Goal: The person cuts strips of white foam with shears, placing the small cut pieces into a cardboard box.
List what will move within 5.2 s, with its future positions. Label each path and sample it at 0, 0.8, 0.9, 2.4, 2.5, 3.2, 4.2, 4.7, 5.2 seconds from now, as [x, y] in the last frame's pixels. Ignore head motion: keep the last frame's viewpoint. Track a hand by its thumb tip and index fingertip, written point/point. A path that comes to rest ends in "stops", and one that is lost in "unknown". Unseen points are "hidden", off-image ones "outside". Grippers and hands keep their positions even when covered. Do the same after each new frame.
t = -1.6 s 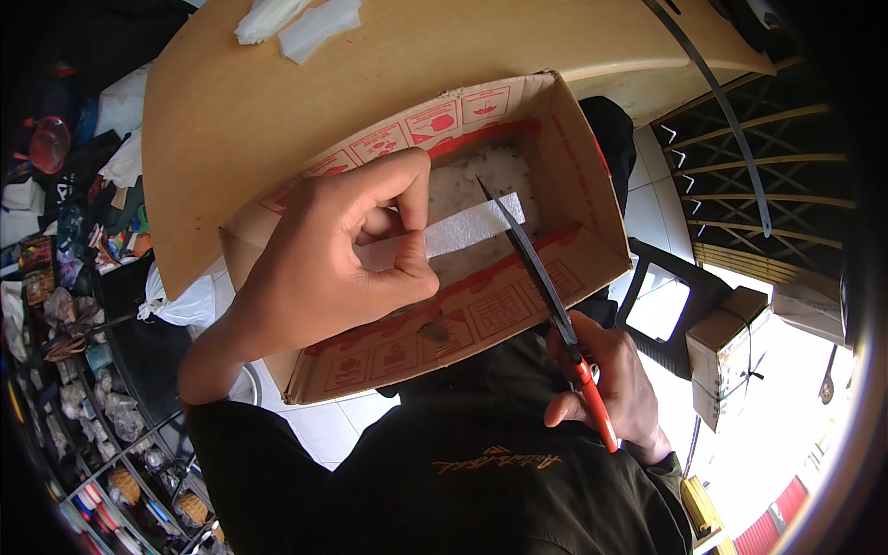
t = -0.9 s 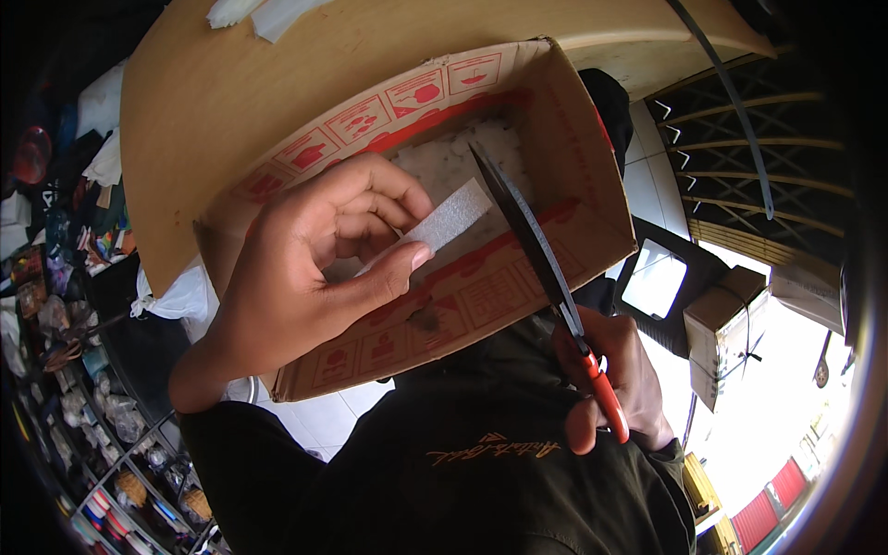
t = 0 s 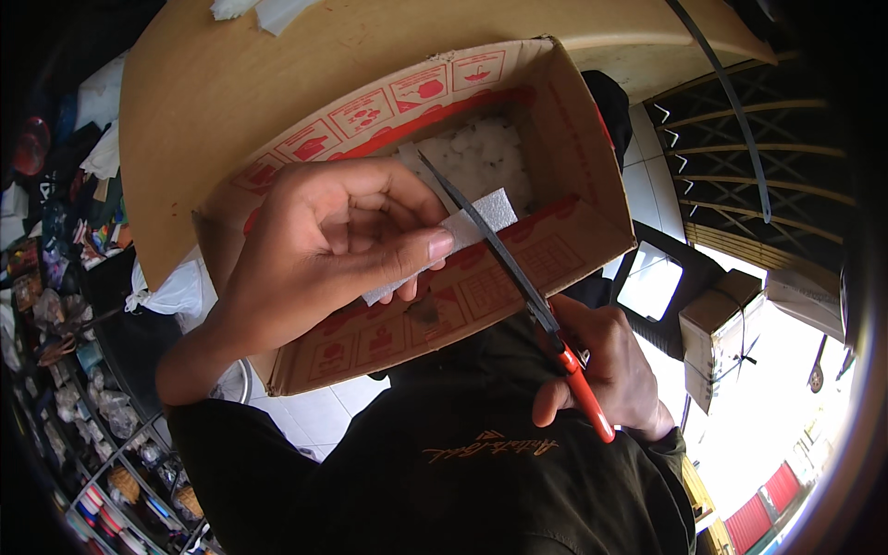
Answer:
red-handled shears: [547, 321] [545, 331] [545, 331] [538, 326] [538, 326] [572, 343] [558, 324] [546, 334] [541, 324]
narrow white foam strip: [441, 243] [436, 251] [438, 251] [443, 243] [445, 242] [423, 225] [447, 234] [464, 242] [452, 247]
left hand: [441, 247]/[437, 235] [440, 251]/[423, 188] [441, 252]/[423, 186] [437, 249]/[431, 189] [437, 251]/[431, 194] [407, 230]/[415, 213] [432, 243]/[427, 229] [445, 254]/[431, 229] [440, 253]/[430, 234]
right hand: [517, 427]/[552, 342] [526, 463]/[546, 345] [523, 459]/[545, 343] [507, 410]/[549, 350] [508, 408]/[550, 351] [551, 473]/[565, 363] [529, 442]/[561, 357] [520, 460]/[548, 347] [511, 425]/[545, 349]

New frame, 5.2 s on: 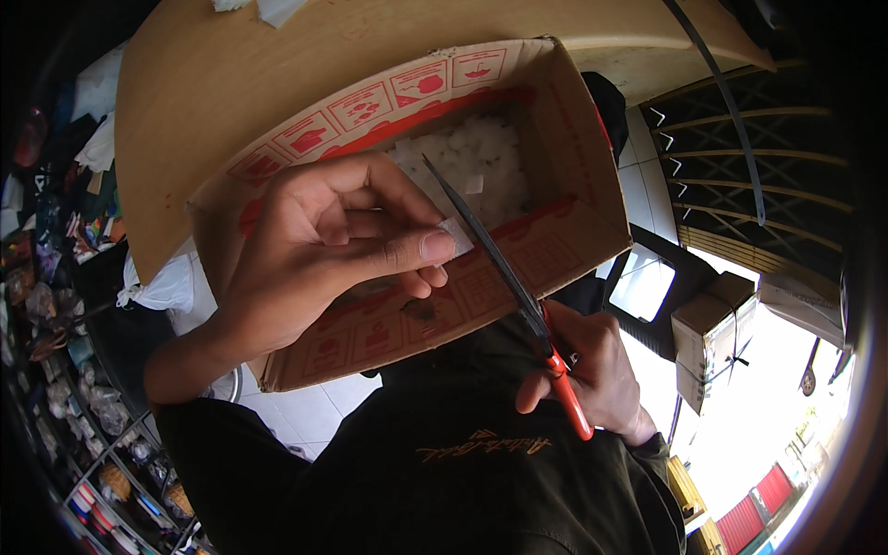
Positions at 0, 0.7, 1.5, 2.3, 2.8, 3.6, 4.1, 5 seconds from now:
red-handled shears: [537, 322] [531, 332] [528, 326] [581, 283] [582, 285] [583, 287] [565, 320] [550, 332]
white foam sheet piece: [280, 11] [280, 11] [280, 11] [280, 11] outside outside outside [457, 139]
left hand: [440, 245]/[429, 226] [437, 244]/[431, 215] [431, 243]/[412, 187] [277, 22]/[270, 18] [286, 18]/outside outside [381, 68]/[392, 28] [458, 234]/[459, 175]
right hand: [505, 423]/[540, 347] [500, 461]/[530, 338] [498, 405]/[541, 349] [562, 368]/[579, 331] [566, 355]/[577, 330] [562, 351]/[576, 331] [526, 468]/[561, 346] [504, 441]/[541, 337]

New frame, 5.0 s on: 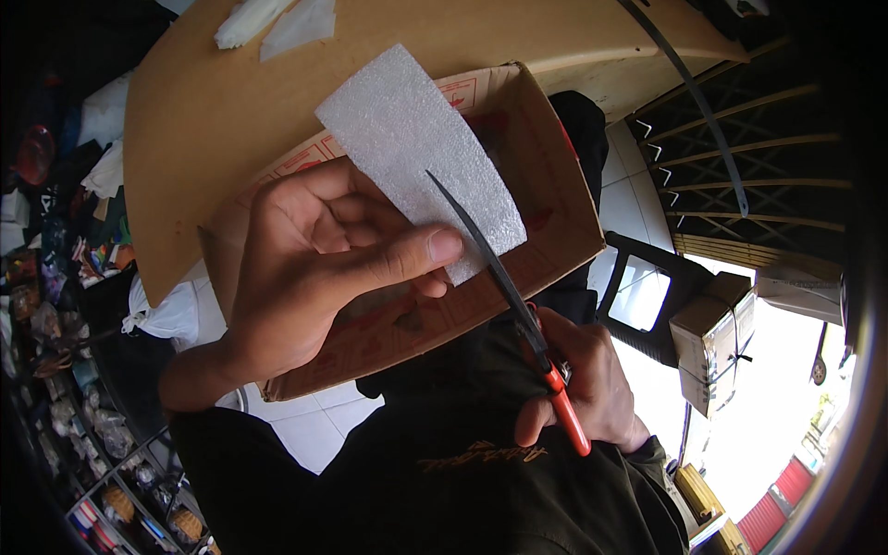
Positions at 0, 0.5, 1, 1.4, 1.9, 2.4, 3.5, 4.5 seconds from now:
red-handled shears: [536, 337] [536, 335] [535, 339] [533, 337] [539, 342] [530, 333] [534, 332] [546, 316]
white foam sheet piece: [423, 164] [428, 170] [431, 186] [427, 192] [442, 214] [456, 246] [435, 226] [265, 43]
left hand: [435, 245]/[436, 196] [402, 199]/[418, 171] [428, 219]/[437, 197] [424, 212]/[433, 188] [407, 202]/[417, 196] [442, 235]/[432, 240] [441, 230]/[488, 228] [284, 51]/[275, 56]
right hand: [498, 443]/[528, 343] [505, 436]/[548, 368] [504, 459]/[533, 363] [496, 435]/[546, 373] [527, 483]/[547, 368] [505, 460]/[537, 361] [508, 418]/[532, 373] [524, 384]/[541, 361]

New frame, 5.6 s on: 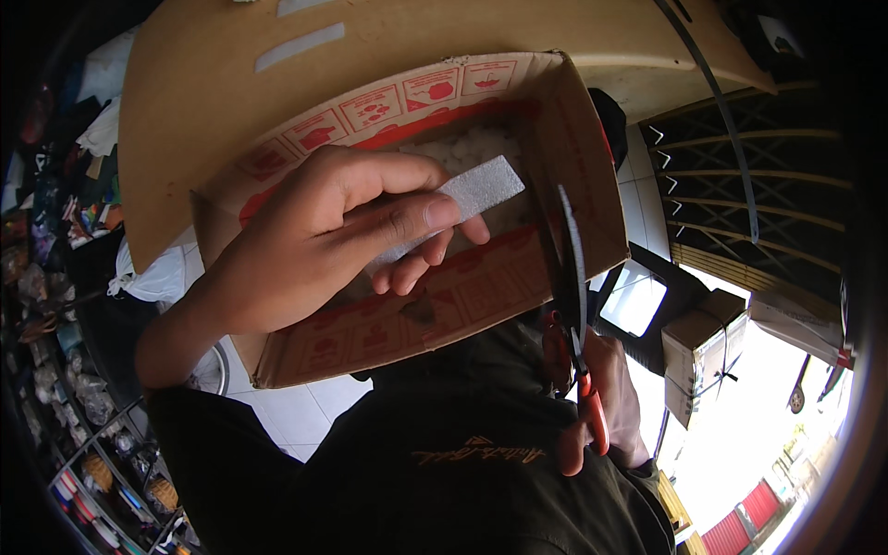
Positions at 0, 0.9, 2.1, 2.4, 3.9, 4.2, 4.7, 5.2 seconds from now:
red-handled shears: [577, 350] [553, 342] [560, 338] [568, 345] [560, 340] [556, 344] [548, 338] [544, 335]
white foam sheet piece: [447, 208] [464, 265] [450, 248] [456, 244] [468, 242] [464, 235] [476, 261] [466, 264]
left hand: [462, 208]/[462, 241] [482, 267]/[473, 299] [474, 230]/[473, 277] [475, 226]/[477, 269] [472, 242]/[473, 252] [473, 229]/[481, 241] [483, 263]/[479, 256] [480, 257]/[472, 254]
right hand: [556, 475]/[566, 361] [522, 446]/[558, 371] [524, 439]/[552, 360] [545, 479]/[551, 356] [535, 473]/[547, 351] [522, 471]/[552, 353] [504, 459]/[532, 335] [506, 433]/[545, 357]

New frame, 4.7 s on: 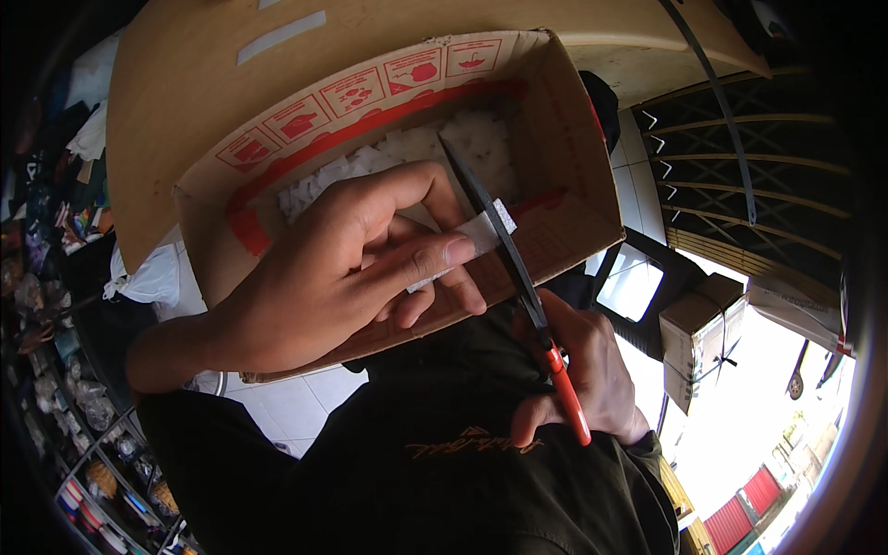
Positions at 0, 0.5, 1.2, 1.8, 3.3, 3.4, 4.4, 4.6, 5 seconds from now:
white foam sheet piece: [462, 244] [452, 247] [480, 234] [467, 253] [460, 247] [460, 244] [481, 232] [482, 232] [471, 240]
left hand: [469, 246]/[465, 239] [466, 239]/[458, 237] [458, 245]/[473, 232] [466, 250]/[462, 239] [456, 242]/[445, 228] [453, 241]/[443, 227] [457, 244]/[445, 222] [456, 243]/[447, 224] [454, 236]/[433, 230]
right hand: [500, 449]/[525, 321] [501, 422]/[539, 343] [500, 453]/[528, 317] [498, 412]/[534, 323] [497, 419]/[533, 340] [499, 426]/[533, 340] [498, 460]/[520, 313] [496, 458]/[524, 316] [489, 408]/[526, 327]

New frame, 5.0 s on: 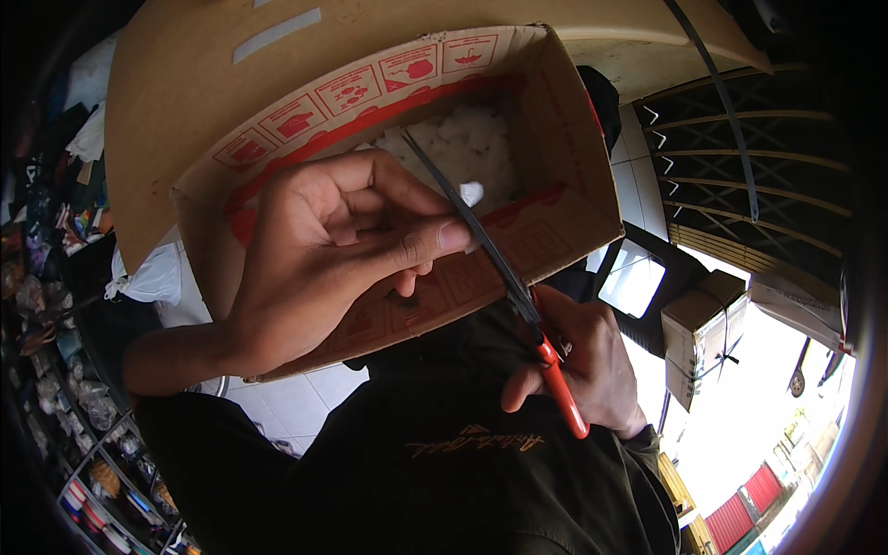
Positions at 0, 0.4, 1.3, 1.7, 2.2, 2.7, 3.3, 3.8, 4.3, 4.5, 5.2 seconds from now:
red-handled shears: [530, 316] [567, 312] [569, 294] [573, 305] [577, 307] [580, 310] [577, 313] [575, 308] stops
white foam sheet piece: [469, 237] [460, 217] hidden hidden hidden hidden hidden hidden hidden hidden hidden
narrow white foam strip: [276, 35] [276, 35] [274, 33] [337, 65] [488, 220] [481, 232] [470, 251] [450, 223] [453, 223] [468, 238] [469, 231]
left hand: [451, 234]/[430, 227] [431, 233]/[426, 198] [290, 33]/[279, 28] [359, 40]/[345, 35] [512, 208]/[476, 206] [518, 211]/[484, 218] [520, 225]/[483, 238] [485, 196]/[460, 208] [498, 182]/[472, 199] [510, 202]/[487, 214] [500, 220]/[482, 227]
right hand: [489, 407]/[526, 325] [550, 452]/[536, 321] [566, 387]/[549, 307] [575, 415]/[536, 307] [575, 472]/[546, 306] [576, 475]/[546, 322] [557, 441]/[552, 327] [571, 434]/[551, 330] [550, 459]/[546, 312] [544, 452]/[547, 310] [540, 445]/[554, 321]

